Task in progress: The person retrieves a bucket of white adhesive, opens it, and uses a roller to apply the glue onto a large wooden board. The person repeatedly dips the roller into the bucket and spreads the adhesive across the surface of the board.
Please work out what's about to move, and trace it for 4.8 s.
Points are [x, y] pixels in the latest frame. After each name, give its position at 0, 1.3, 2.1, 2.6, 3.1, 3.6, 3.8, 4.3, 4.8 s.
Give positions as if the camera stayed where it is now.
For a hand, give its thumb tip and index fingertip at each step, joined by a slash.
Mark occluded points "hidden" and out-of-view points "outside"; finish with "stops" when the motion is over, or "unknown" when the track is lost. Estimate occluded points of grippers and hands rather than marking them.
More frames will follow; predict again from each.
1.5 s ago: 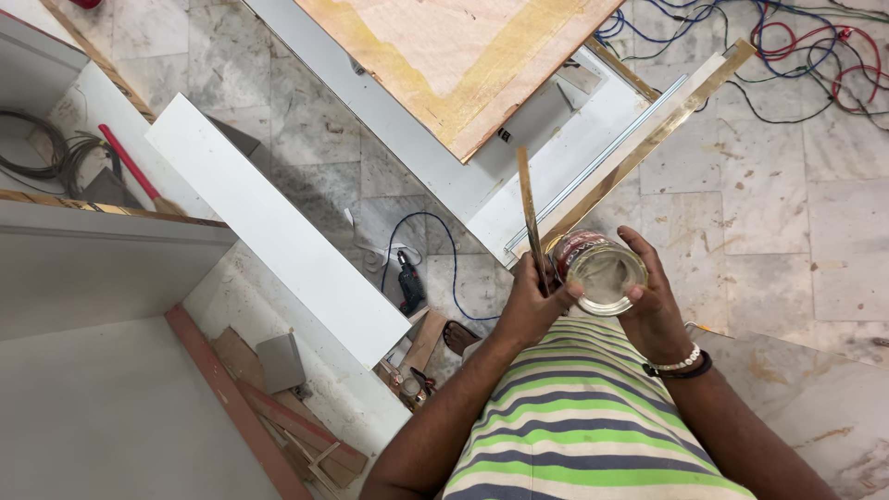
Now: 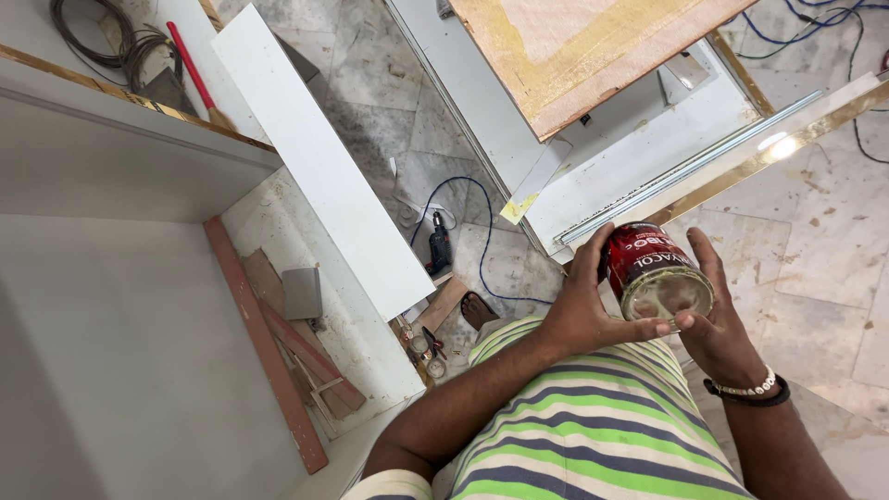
small jar with red label: [656, 275] [637, 152] [603, 173] [603, 173] [603, 173] [603, 173] [603, 173] [603, 173] hidden
thin laminate strip with yellow glue tip: [536, 181] [534, 184] [589, 167] [626, 142] [608, 155] [608, 155] [608, 155] [608, 155] hidden
left hand: [662, 334]/[604, 227] [517, 226]/[505, 219] [539, 227]/[526, 194] [595, 202]/[563, 146] [586, 197]/[533, 165] [503, 254]/[463, 211] [436, 278]/[419, 249] [309, 292]/[320, 285] [224, 111]/[248, 119]
right hand: [683, 314]/[694, 234] [639, 154]/[636, 100] [647, 143]/[627, 119] [732, 104]/[722, 74] unknown

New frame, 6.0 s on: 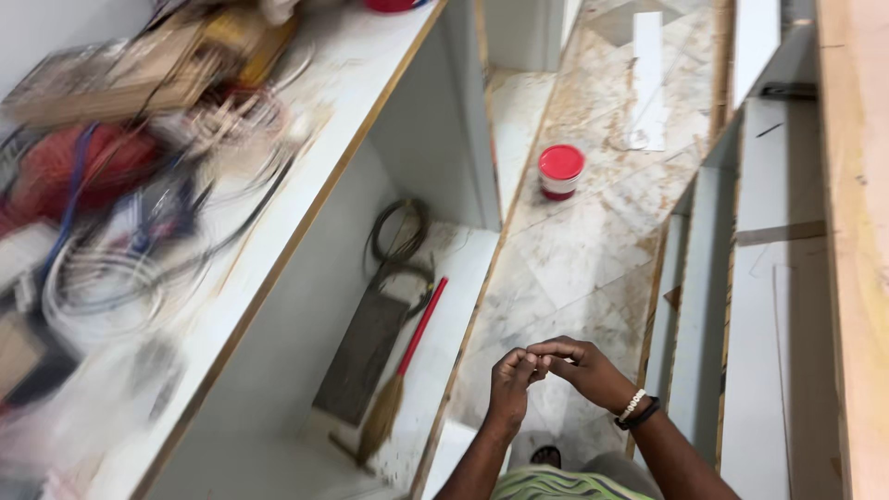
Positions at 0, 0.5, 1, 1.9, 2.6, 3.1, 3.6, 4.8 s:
left hand: [530, 356]/[539, 367] [587, 208]/[593, 229] [583, 139]/[578, 146] [544, 166]/[540, 165] [549, 172]/[543, 171] [557, 163]/[549, 166] [575, 157]/[564, 164] [569, 160]/[564, 165]
right hand: [545, 361]/[533, 354] [616, 207]/[621, 226] [643, 124]/[637, 134] [575, 166]/[589, 168] [589, 173]/[594, 177] [593, 159]/[597, 156] [580, 158]/[580, 154] [581, 157]/[582, 151]

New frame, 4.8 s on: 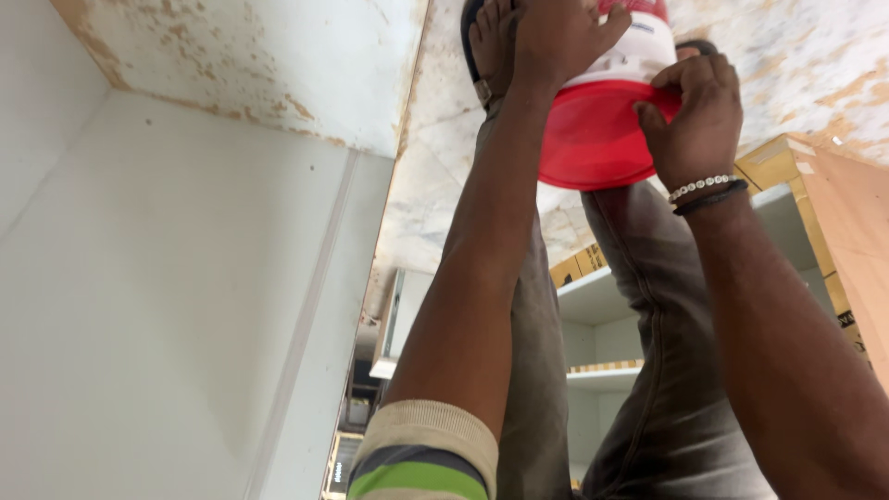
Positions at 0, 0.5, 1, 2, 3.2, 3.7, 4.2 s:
white and red adhesive bucket: [611, 58] [617, 89] [621, 111] [710, 95] [718, 310] hidden hidden
round red bucket lid: [600, 135] [597, 164] [580, 267] [695, 108] stops
clear plastic liner bag: hidden hidden [605, 120] [682, 113] [665, 272] hidden hidden
right hand: [644, 110]/[662, 90] [642, 150]/[654, 143] [591, 324]/[605, 325] outside [876, 290]/[882, 273] outside/[492, 467] outside/[439, 476]

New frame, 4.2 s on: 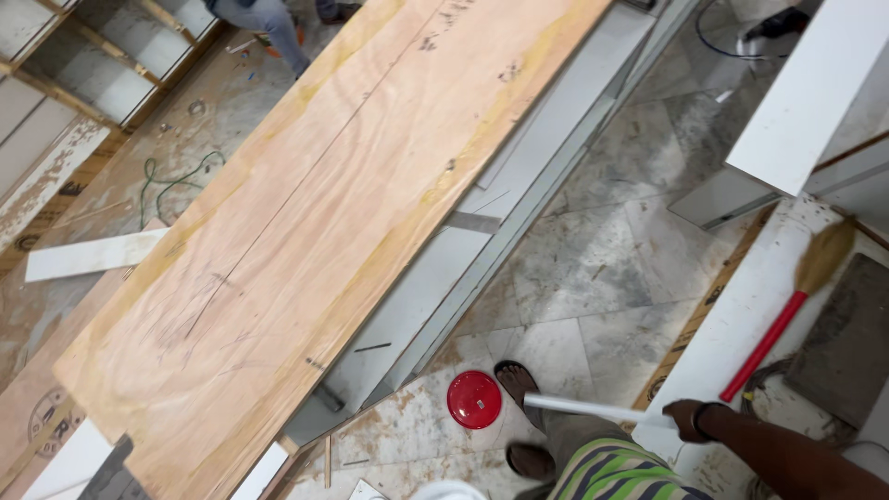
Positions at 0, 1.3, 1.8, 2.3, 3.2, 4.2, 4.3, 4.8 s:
white and red adhesive bucket: hidden [759, 156] [848, 86] [834, 89] [725, 97] [704, 92] stops
long white wooden stick: [604, 411] outside outside outside [810, 56] outside outside outside
clear plastic liner bag: hidden [747, 169] [832, 111] [827, 131] [720, 126] [714, 77] [709, 85] [723, 63]
long white laminated bench: [808, 86] [808, 86] [808, 86] [807, 92] [767, 61] [784, 10] stops
right hand: [651, 420]/[658, 405] [819, 175]/[804, 175] outside [886, 105]/[887, 115] [774, 114]/[776, 122] [860, 59]/[856, 71] [881, 51]/[875, 66] [840, 44]/[833, 52]

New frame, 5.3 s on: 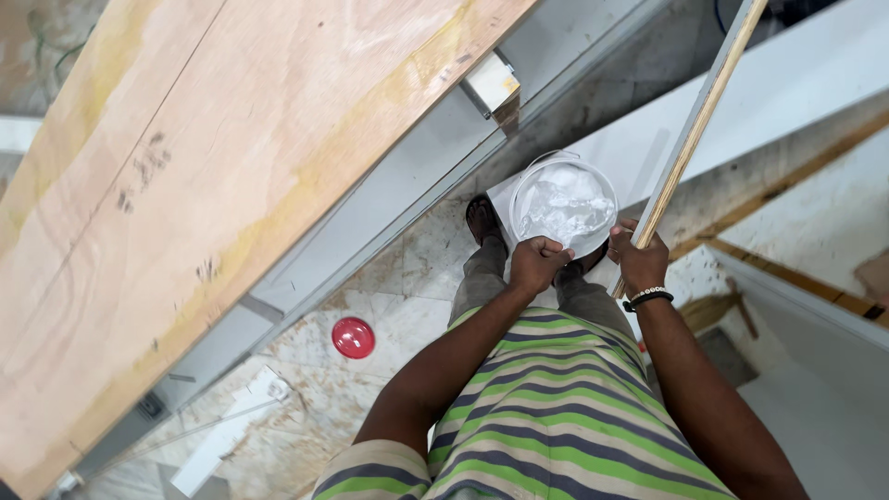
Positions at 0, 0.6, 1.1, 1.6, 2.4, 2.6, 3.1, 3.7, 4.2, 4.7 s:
long white wooden stick: [692, 139] [685, 179] [743, 162] [791, 183] [763, 97] [795, 36] outside outside outside hidden
clear plastic liner bag: [564, 206] [546, 211] [543, 223] [537, 230] [535, 219] [537, 213] [553, 216] [571, 223] [571, 202] [562, 204]
left hand: [571, 255]/[560, 257] [524, 276]/[512, 277] [513, 280]/[513, 288] [476, 257]/[484, 275] [494, 207]/[499, 210] [491, 203]/[495, 205] [493, 201]/[500, 209] [518, 200]/[520, 204] [489, 172]/[500, 168] [489, 206]/[497, 208]
right hand: [614, 230]/[618, 226] [616, 246]/[614, 250] [649, 217]/[636, 217] [690, 214]/[678, 217] [648, 199]/[650, 201] [664, 161]/[664, 169] [584, 57]/[585, 65] [601, 186]/[595, 196] [644, 173]/[635, 175] [626, 186]/[619, 190]

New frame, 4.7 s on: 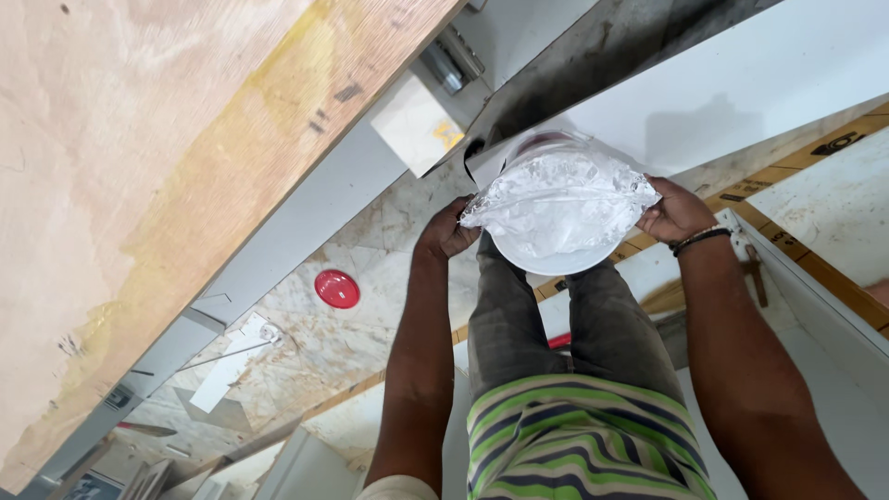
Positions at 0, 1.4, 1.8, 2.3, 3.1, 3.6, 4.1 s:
long white wooden stick: hidden hidden hidden hidden hidden [733, 317] [580, 419]
clear plastic liner bag: [558, 201] [559, 211] [560, 212] [566, 206] [548, 236] stops
left hand: [468, 196]/[478, 200] [500, 254]/[501, 262] [507, 263]/[510, 269] [521, 263]/[521, 261] [412, 350]/[406, 338] [415, 340]/[410, 324] [405, 366]/[406, 342]
right hand: [644, 176]/[634, 179] [626, 248]/[628, 261] [618, 251]/[615, 252] [615, 252]/[612, 254] outside [743, 340]/[729, 306] [654, 422]/[669, 389]

